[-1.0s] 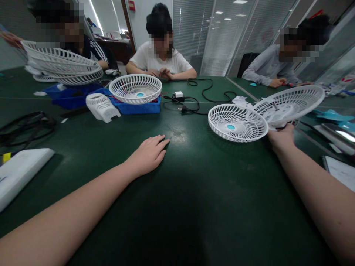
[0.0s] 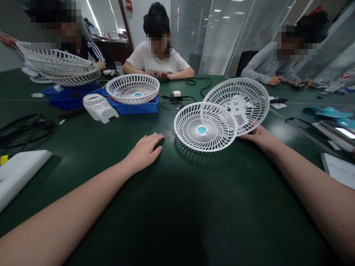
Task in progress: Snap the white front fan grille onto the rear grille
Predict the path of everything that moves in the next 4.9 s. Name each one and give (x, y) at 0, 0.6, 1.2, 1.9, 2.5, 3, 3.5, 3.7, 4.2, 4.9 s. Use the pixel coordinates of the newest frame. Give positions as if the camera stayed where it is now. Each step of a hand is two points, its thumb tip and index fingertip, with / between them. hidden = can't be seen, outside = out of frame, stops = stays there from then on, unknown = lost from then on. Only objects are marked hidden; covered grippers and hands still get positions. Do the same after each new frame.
white front fan grille with blue cap: (205, 128) (172, 201) (170, 201) (192, 219) (213, 214) (242, 190) (200, 117) (199, 121) (199, 130) (189, 129)
white rear fan grille with motor mount: (237, 108) (193, 129) (194, 129) (193, 128) (194, 128) (194, 129) (194, 130) (195, 131) (198, 130) (191, 130)
left hand: (161, 146)/(164, 137) (163, 139)/(163, 138) (165, 143)/(165, 138) (170, 161)/(186, 160) (176, 173)/(182, 163) (175, 175)/(180, 158) unknown
right hand: (237, 135)/(237, 120) (210, 157)/(205, 136) (207, 156)/(202, 140) (210, 157)/(206, 138) (211, 156)/(207, 137) unknown

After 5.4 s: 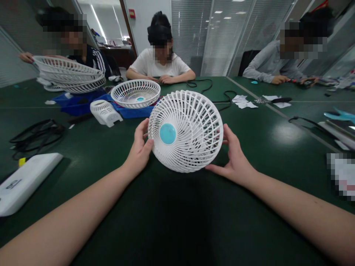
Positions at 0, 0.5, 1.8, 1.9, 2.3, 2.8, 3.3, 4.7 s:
left hand: (152, 141)/(148, 119) (152, 137)/(149, 119) (156, 142)/(147, 118) (156, 142)/(147, 118) (157, 142)/(147, 117) (157, 142)/(147, 117) (158, 142)/(147, 115) (160, 146)/(149, 116)
right hand: (205, 167)/(221, 127) (209, 165)/(220, 137) (211, 160)/(216, 145) (211, 161)/(217, 145) (212, 161)/(216, 145) (213, 158)/(220, 144) (217, 159)/(215, 146) (225, 151)/(218, 146)

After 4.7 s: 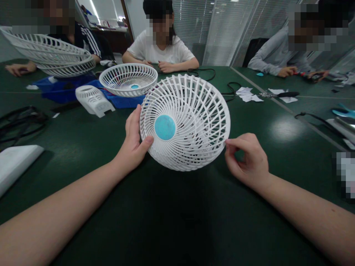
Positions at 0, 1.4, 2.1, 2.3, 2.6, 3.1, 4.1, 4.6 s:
right hand: (230, 149)/(224, 144) (221, 159)/(220, 147) (215, 162)/(216, 150) (213, 169)/(208, 166) (213, 170)/(209, 165) (217, 160)/(218, 154) (216, 176)/(207, 165) (219, 164)/(215, 156)

